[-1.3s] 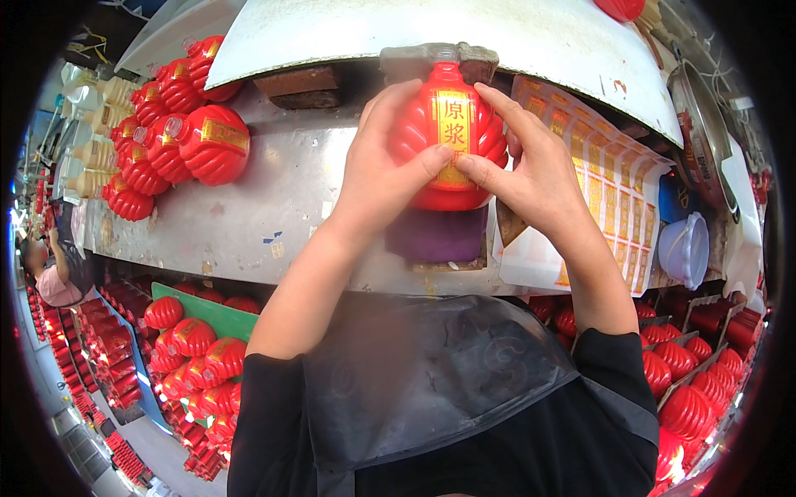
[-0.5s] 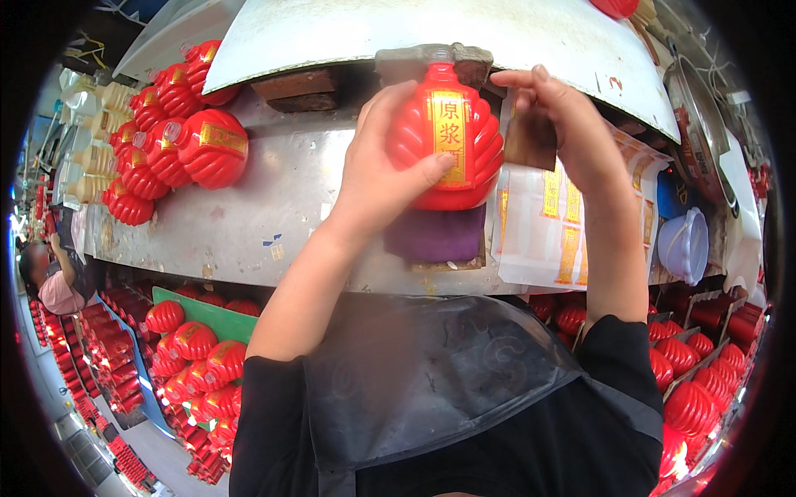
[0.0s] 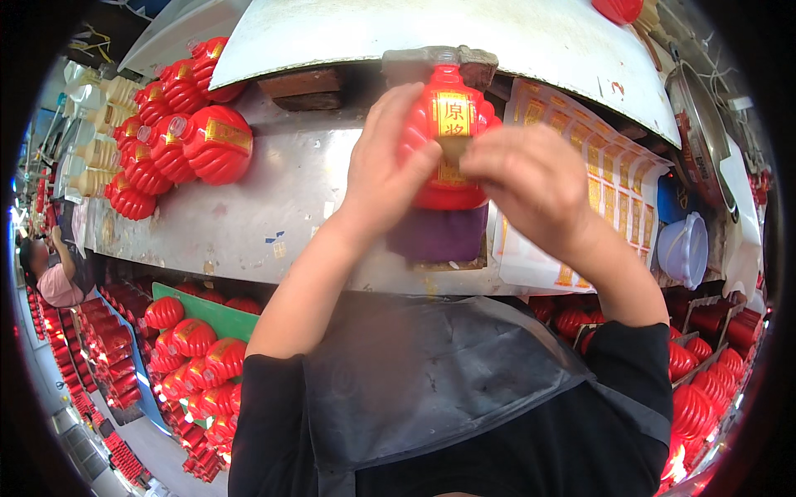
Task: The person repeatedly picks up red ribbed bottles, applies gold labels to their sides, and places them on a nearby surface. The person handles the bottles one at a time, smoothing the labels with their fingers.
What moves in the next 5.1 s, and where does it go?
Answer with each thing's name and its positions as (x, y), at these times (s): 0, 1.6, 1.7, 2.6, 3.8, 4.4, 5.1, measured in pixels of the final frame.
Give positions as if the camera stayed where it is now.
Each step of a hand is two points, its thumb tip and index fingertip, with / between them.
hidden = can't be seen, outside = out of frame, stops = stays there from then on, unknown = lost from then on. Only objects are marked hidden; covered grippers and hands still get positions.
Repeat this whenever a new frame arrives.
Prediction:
red ribbed bottle: (448, 143) (455, 150) (456, 152) (461, 162) (447, 137) (450, 158) (449, 154)
flat brown scraper: (455, 152) (463, 78) (464, 81) (472, 121) hidden (478, 146) (429, 180)
left hand: (437, 145)/(414, 89) (467, 134)/(431, 60) (466, 130)/(435, 60) (426, 96)/(433, 73) (415, 80)/(423, 71) (417, 96)/(421, 79) (408, 75)/(405, 71)
right hand: (488, 169)/(476, 162) (467, 76)/(462, 51) (471, 79)/(465, 54) (484, 122)/(473, 82) (463, 201)/(447, 186) (490, 136)/(497, 110) (458, 209)/(448, 194)

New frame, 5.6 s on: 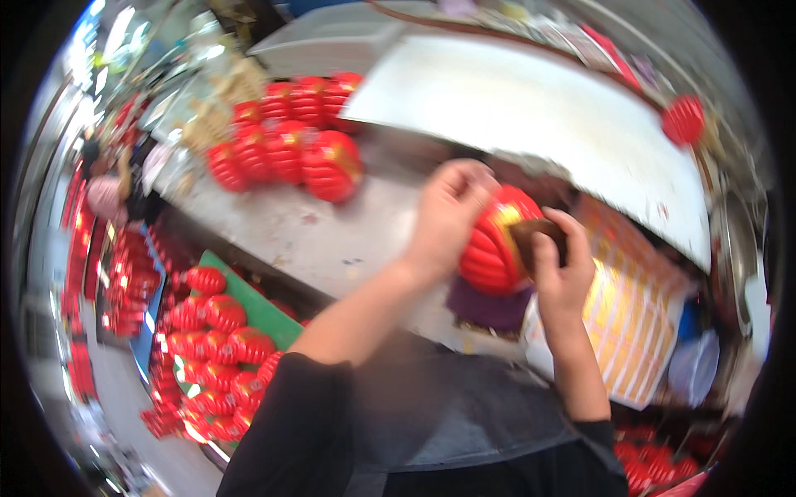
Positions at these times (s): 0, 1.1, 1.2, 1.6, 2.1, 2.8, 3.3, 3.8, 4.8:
red ribbed bottle: (500, 239) (206, 201) (204, 201) (199, 203) (201, 200) (206, 195) stops
red ribbed bottle: (683, 121) (683, 121) (683, 121) (680, 122) (677, 141) (737, 257) (728, 250) (754, 245) (502, 230)
flat brown scraper: (537, 242) (706, 226) (713, 226) (693, 139) (703, 146) (737, 278) (745, 281) (753, 284) hidden
left hand: (486, 181)/(487, 173) (185, 184)/(179, 182) (184, 184)/(178, 179) (177, 190)/(176, 184) (239, 140)/(244, 131) (384, 168)/(393, 163) (388, 205)/(395, 199) (440, 246)/(456, 221) (505, 211)/(494, 173)
right hand: (548, 230)/(555, 206) (711, 208)/(699, 226) (715, 185)/(709, 199) (688, 108)/(710, 97) (700, 114)/(705, 123) (748, 266)/(743, 270) (726, 271)/(729, 276) unknown

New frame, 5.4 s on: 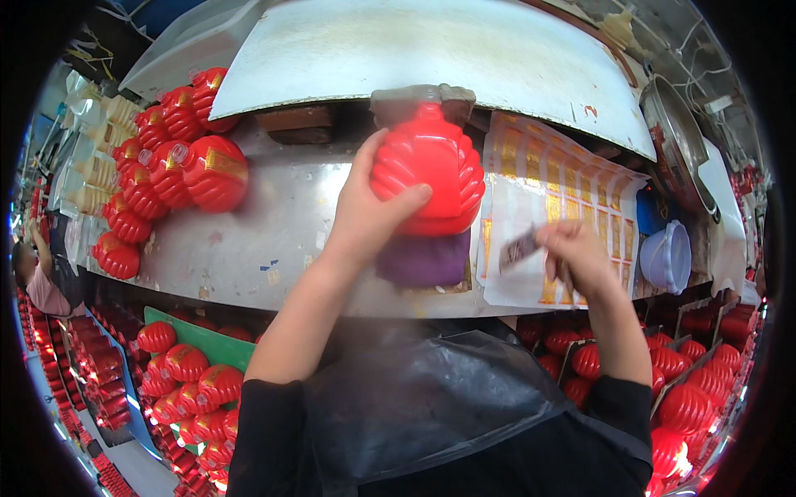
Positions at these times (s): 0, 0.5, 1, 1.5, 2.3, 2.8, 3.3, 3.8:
flat brown scraper: hidden hidden (493, 234) (490, 218) (491, 251) (488, 249) (489, 248) (513, 233)
gold label: (520, 248) (440, 164) (436, 177) (435, 174) stops
left hand: (425, 188)/(386, 134) (427, 159)/(392, 116) (435, 190)/(392, 126) (431, 205)/(390, 132) (430, 193)/(442, 147) (433, 185)/(413, 128) (435, 187)/(404, 119) (415, 172)/(390, 118)
right hand: (536, 239)/(529, 245) (463, 214)/(443, 196) (461, 198)/(451, 161) (452, 172)/(440, 128) (447, 199)/(461, 133) (445, 190)/(459, 130) (445, 191)/(460, 127) (467, 168)/(463, 128)

